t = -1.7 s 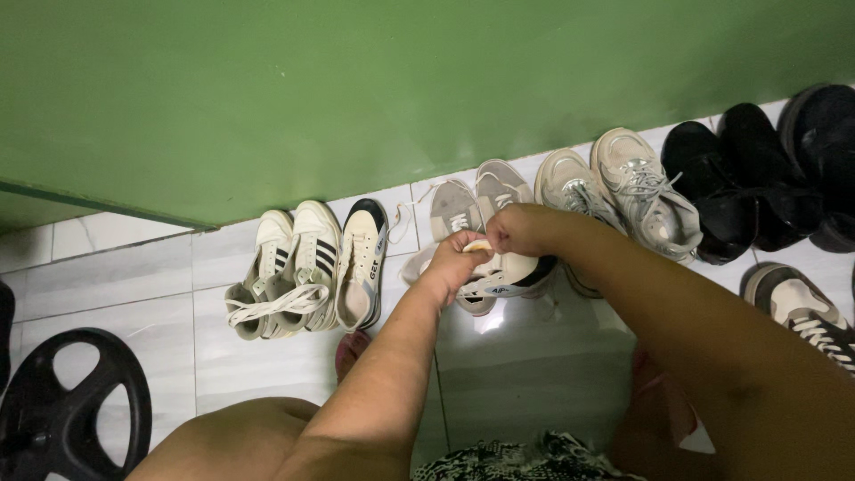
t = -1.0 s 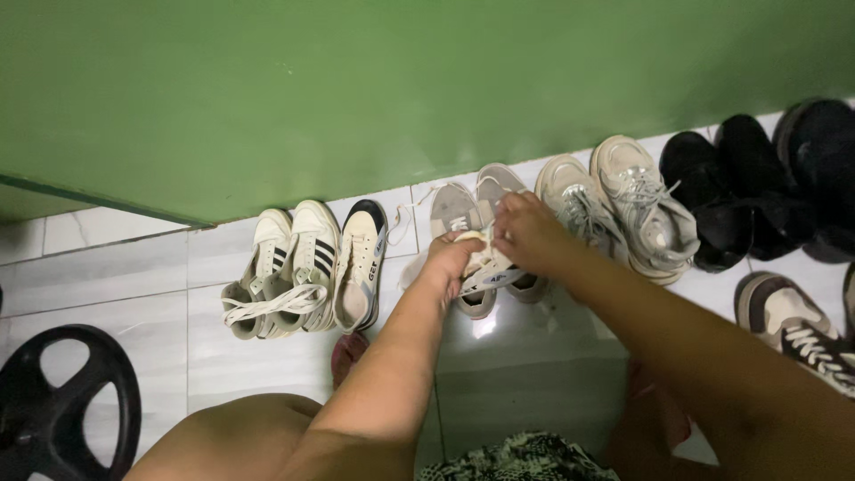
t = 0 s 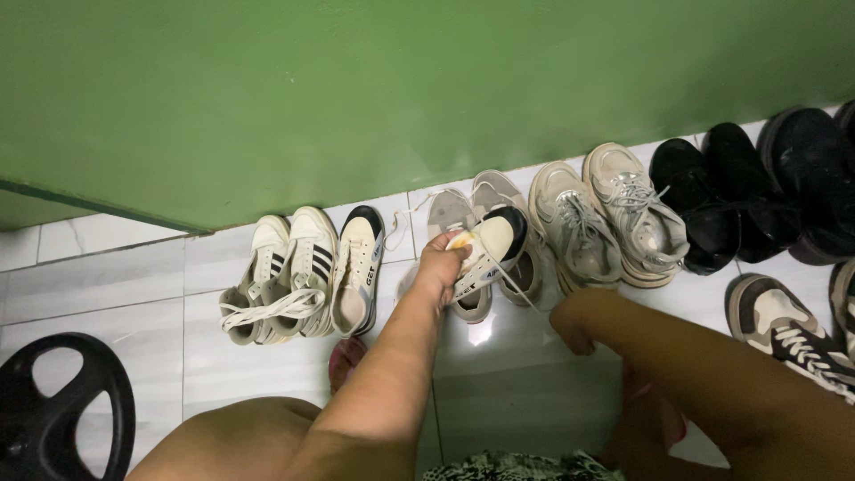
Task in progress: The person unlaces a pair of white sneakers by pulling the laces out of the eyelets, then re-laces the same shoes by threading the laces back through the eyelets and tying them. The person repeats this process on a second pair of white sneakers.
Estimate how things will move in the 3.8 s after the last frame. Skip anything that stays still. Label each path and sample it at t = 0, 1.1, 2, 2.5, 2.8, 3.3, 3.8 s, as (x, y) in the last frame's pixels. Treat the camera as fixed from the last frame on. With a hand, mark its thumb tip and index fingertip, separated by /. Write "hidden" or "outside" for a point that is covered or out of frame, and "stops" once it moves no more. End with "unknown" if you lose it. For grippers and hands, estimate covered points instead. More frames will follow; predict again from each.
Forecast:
white shoelace: (514, 285) (576, 133) (498, 242) (485, 189) (524, 156) (488, 247) (497, 280)
left hand: (471, 246)/(467, 233) (488, 262)/(488, 249) (478, 260)/(476, 253) (495, 227)/(502, 235) (463, 182)/(476, 187) (467, 235)/(457, 231) (505, 257)/(489, 262)
right hand: (576, 349)/(568, 342) outside/(649, 18) (504, 231)/(503, 226) (503, 162)/(506, 156) (595, 152)/(587, 152) (505, 282)/(512, 286) (504, 275)/(506, 277)

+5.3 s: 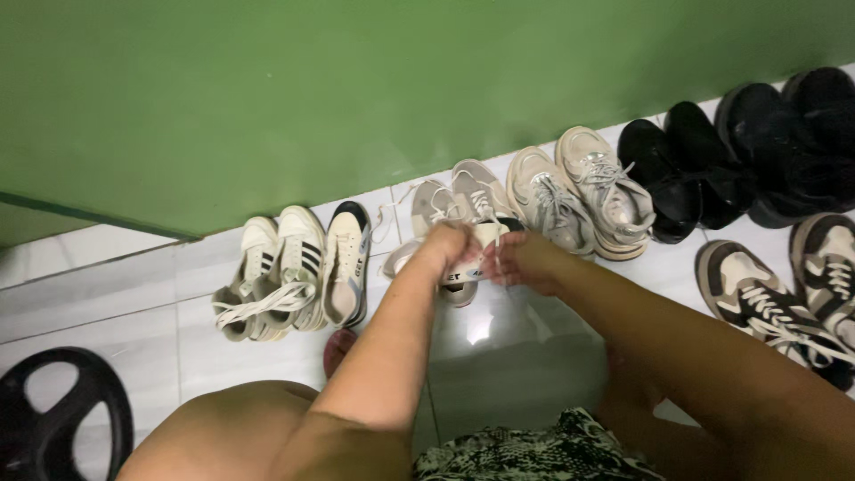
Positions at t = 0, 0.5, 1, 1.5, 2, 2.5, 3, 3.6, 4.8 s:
white shoelace: (492, 243) (484, 249) (459, 272) (458, 242) (474, 241) (473, 247) (482, 250) (484, 244) (471, 243)
left hand: (468, 224)/(472, 232) (479, 260)/(484, 264) (429, 299)/(435, 302) (470, 254)/(472, 261) (459, 262)/(463, 257) (475, 253)/(478, 248) (468, 242)/(471, 235) (475, 250)/(466, 239) (465, 245)/(463, 242)
right hand: (495, 256)/(490, 257) (491, 229)/(484, 231) (502, 214)/(495, 215) (449, 244)/(456, 258) (489, 248)/(487, 249) (483, 247)/(482, 250) (493, 254)/(495, 257) (490, 263)/(494, 264) (478, 253)/(483, 256)

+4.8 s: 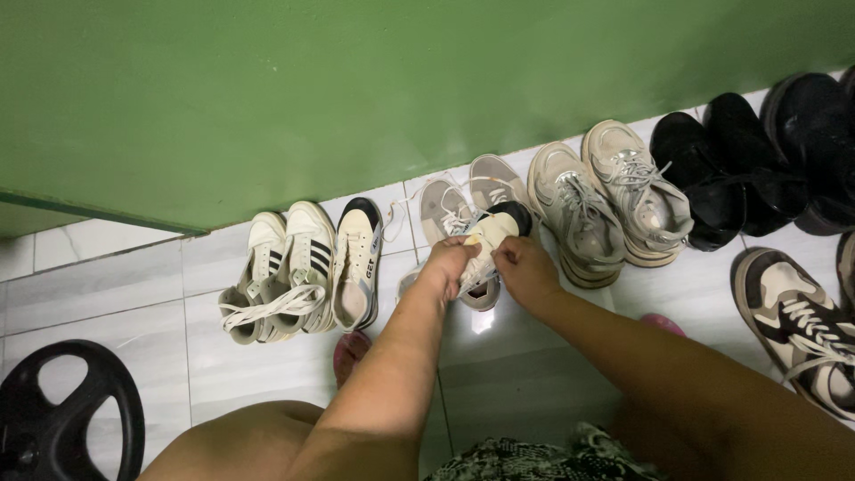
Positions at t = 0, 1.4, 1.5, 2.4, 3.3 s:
white shoelace: (489, 244) (491, 243) (491, 243) (490, 245) (444, 221)
left hand: (481, 245)/(479, 241) (483, 253)/(482, 235) (482, 253)/(482, 233) (482, 257)/(483, 239) (404, 211)/(414, 207)
right hand: (496, 256)/(501, 258) (498, 257)/(500, 258) (497, 253)/(500, 254) (496, 257)/(498, 260) (513, 249)/(503, 233)

